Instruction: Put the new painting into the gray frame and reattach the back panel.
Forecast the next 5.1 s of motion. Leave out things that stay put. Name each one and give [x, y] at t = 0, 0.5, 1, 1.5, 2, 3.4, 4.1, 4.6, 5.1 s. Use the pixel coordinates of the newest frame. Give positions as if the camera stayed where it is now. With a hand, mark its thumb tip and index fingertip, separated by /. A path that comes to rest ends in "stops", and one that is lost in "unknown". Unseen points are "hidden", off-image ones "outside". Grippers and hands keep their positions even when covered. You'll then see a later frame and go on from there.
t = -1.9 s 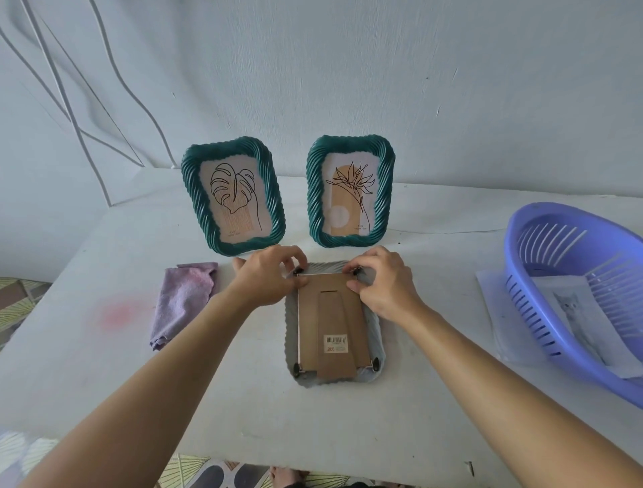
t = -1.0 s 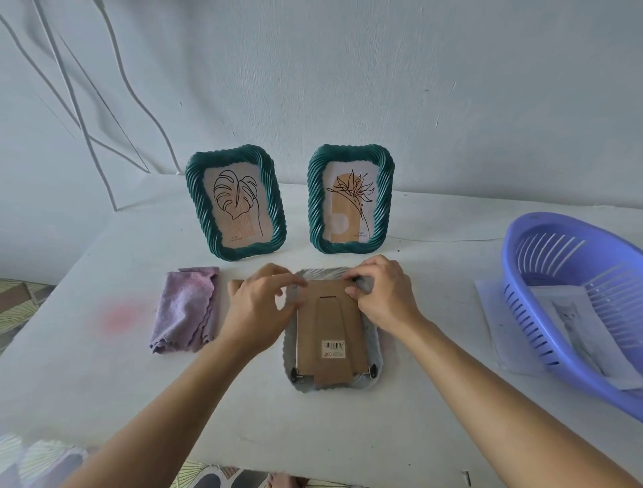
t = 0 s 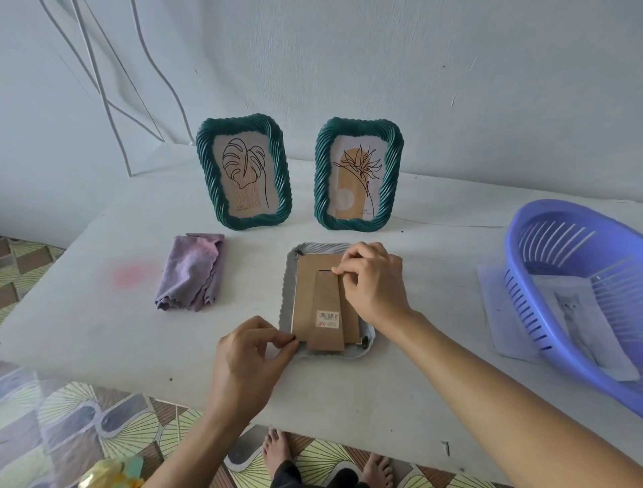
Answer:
gray picture frame: [328, 300] [328, 300] [328, 300] [328, 300] [328, 300] [326, 284] [300, 268] [330, 281] [338, 293]
left hand: [297, 344]/[295, 346] [310, 310]/[315, 300] [337, 329]/[338, 310] [339, 327]/[339, 311] [340, 328]/[340, 306] [363, 293]/[343, 262] [287, 239]/[296, 249] [284, 271]/[296, 253] [301, 292]/[307, 277]
right hand: [347, 273]/[334, 275] [350, 276]/[334, 272] [361, 333]/[371, 337] [355, 335]/[369, 340] [351, 342]/[364, 348] [350, 252]/[346, 246] [312, 230]/[315, 206] [359, 264]/[362, 240] [362, 272]/[358, 251]

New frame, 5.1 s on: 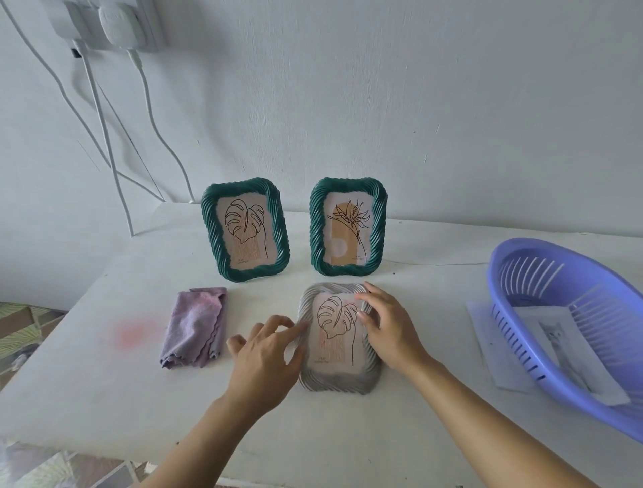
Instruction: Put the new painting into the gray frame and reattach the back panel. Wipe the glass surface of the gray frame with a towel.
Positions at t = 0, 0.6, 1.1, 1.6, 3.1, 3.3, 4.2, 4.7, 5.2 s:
purple towel: [195, 327] [195, 327] [198, 317] [207, 311] [331, 300] [338, 302] [322, 313] [342, 300] [344, 325]
left hand: [305, 340]/[309, 324] [209, 317]/[215, 304] [213, 335]/[208, 321] [207, 328]/[214, 315] [334, 322]/[339, 300] [336, 328]/[349, 306] [317, 338]/[333, 301] [357, 314]/[363, 300] [330, 366]/[357, 342]
right hand: [360, 315]/[355, 295] [347, 314]/[345, 300] [350, 313]/[348, 295] [359, 309]/[352, 297] [353, 393]/[369, 303] stops

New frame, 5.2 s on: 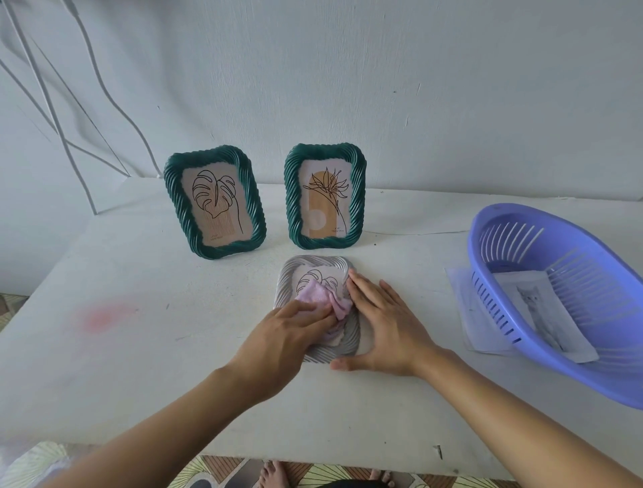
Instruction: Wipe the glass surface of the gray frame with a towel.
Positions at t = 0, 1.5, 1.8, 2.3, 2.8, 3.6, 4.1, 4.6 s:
purple towel: [323, 299] [324, 299] [318, 317] [292, 328] [281, 352] [164, 305] [154, 310] [150, 311]
left hand: [310, 340]/[337, 315] [330, 339]/[344, 311] [312, 353]/[339, 334] [311, 354]/[312, 347] [289, 346]/[287, 316] [142, 307]/[145, 284] [132, 324]/[140, 291] [126, 325]/[137, 276]
right hand: [330, 364]/[348, 273] [329, 364]/[342, 274] [329, 362]/[348, 272] [329, 347]/[348, 270] [294, 318]/[309, 314] [172, 268]/[179, 257] [150, 302]/[151, 279] [162, 314]/[165, 271]

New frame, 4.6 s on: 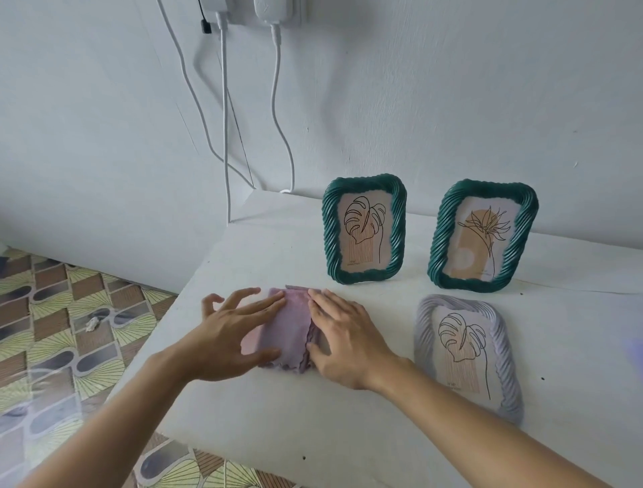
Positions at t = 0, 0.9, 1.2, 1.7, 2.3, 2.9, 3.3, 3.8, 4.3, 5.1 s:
gray picture frame: [466, 357] [466, 357] [466, 357] [471, 360] [543, 386] [590, 383] [613, 370] [618, 308] [642, 256] [610, 263]
left hand: [280, 345]/[288, 294] [318, 325]/[327, 309] [418, 332]/[414, 307] [440, 338]/[424, 299] [511, 346]/[508, 346] [575, 333]/[577, 317] [575, 335]/[584, 282] [579, 283]/[616, 268] [608, 243]/outside [576, 266]/[609, 241]
right hand: [308, 338]/[308, 292] [360, 328]/[356, 301] [487, 339]/[481, 324] [494, 346]/[496, 336] [589, 349]/[586, 355] [642, 344]/[642, 345] outside outside outside outside

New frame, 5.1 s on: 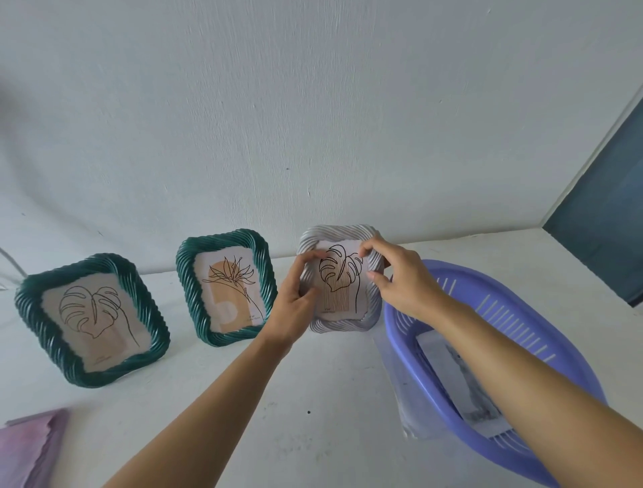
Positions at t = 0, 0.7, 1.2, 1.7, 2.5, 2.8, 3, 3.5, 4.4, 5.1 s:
purple plastic basket: [492, 364] [492, 364] [492, 364] [492, 364] [489, 366] [513, 383] [510, 375] [518, 371] [560, 383] [618, 407]
rose sketch paper prints: [410, 392] [410, 392] [410, 392] [410, 392] [410, 392] [410, 392] [410, 392] [410, 392] [432, 386] [440, 390]
left hand: [313, 291]/[327, 262] [316, 299]/[335, 263] [316, 301]/[331, 267] [341, 371]/[352, 359] [413, 342]/[422, 336] [433, 355]/[442, 350] [398, 349]/[398, 346] [419, 375]/[394, 330] [410, 373]/[399, 342] [419, 387]/[422, 340]
right hand: [371, 275]/[362, 260] [379, 281]/[372, 268] [371, 285]/[368, 264] [435, 332]/[432, 313] [530, 335]/[494, 298] [549, 351]/[516, 311] [559, 355]/[526, 303] [561, 355]/[532, 305] [598, 357]/[573, 312] [532, 347]/[523, 327]

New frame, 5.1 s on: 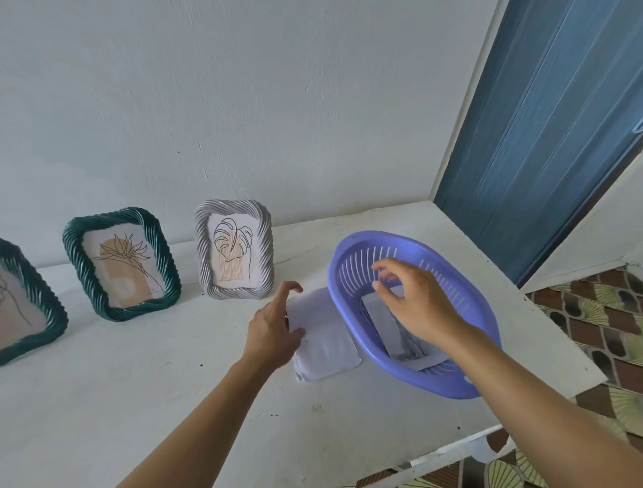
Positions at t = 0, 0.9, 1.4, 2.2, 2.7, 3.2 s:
rose sketch paper prints: [321, 334] [311, 319] [339, 286] [393, 270] [400, 289] [402, 322]
left hand: [300, 332]/[300, 292] [293, 304]/[286, 291] [299, 260]/[308, 245] [382, 269]/[369, 239] [385, 281]/[375, 255] [371, 286]/[375, 277]
right hand: [377, 283]/[374, 269] [332, 306]/[327, 299] [368, 295]/[363, 299] [404, 284]/[412, 252] [423, 292]/[414, 270] [421, 314]/[418, 294]

